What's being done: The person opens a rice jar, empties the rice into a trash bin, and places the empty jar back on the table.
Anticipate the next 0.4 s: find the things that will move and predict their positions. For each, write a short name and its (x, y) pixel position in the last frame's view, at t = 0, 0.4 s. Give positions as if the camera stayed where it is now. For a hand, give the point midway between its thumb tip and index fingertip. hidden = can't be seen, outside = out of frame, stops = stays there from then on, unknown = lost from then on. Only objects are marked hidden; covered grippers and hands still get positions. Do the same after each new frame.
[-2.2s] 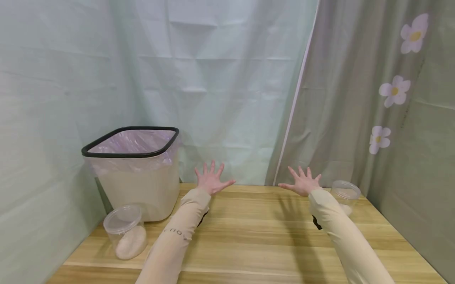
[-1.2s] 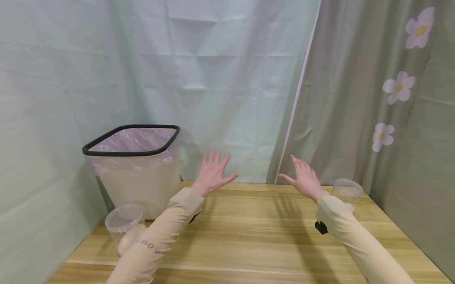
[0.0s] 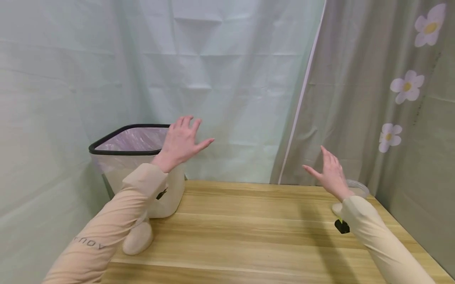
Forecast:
left hand: (198, 131) (177, 129)
right hand: (307, 156) (320, 156)

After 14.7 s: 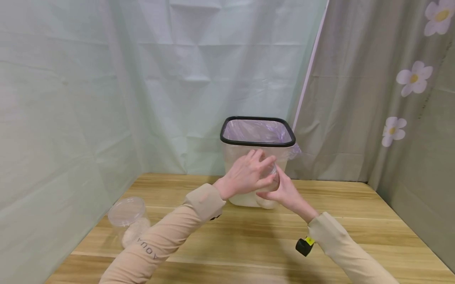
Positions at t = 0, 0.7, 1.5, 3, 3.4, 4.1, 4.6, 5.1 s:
left hand: (268, 167) (266, 163) (263, 164) (271, 184) (269, 183) (268, 176) (262, 174) (260, 169)
right hand: (254, 178) (257, 176) (256, 179) (257, 187) (255, 186) (254, 183) (253, 182) (250, 182)

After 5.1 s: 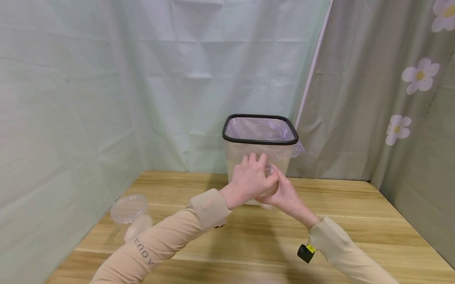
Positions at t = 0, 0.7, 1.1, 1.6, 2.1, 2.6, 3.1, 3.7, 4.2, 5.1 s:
left hand: (262, 168) (263, 166) (271, 173) (275, 183) (275, 181) (273, 174) (271, 169) (266, 165) (272, 172) (273, 186)
right hand: (252, 180) (254, 182) (257, 183) (257, 189) (257, 186) (257, 181) (256, 180) (254, 179) (256, 180) (254, 189)

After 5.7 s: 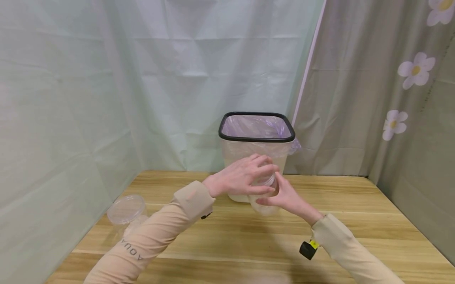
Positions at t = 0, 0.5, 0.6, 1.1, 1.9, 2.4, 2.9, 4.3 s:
clear plastic jar of rice: (264, 191) (264, 189) (264, 189) (264, 188) (263, 185) (263, 185) (268, 187) (283, 186)
clear plastic jar lid: (262, 175) (260, 172) (260, 171) (258, 170) (250, 168) (240, 169) (230, 178) (215, 201)
left hand: (268, 182) (267, 174) (266, 173) (260, 167) (252, 160) (243, 160) (235, 168) (219, 196)
right hand: (251, 185) (252, 181) (252, 181) (248, 181) (248, 181) (251, 183) (257, 184) (274, 181)

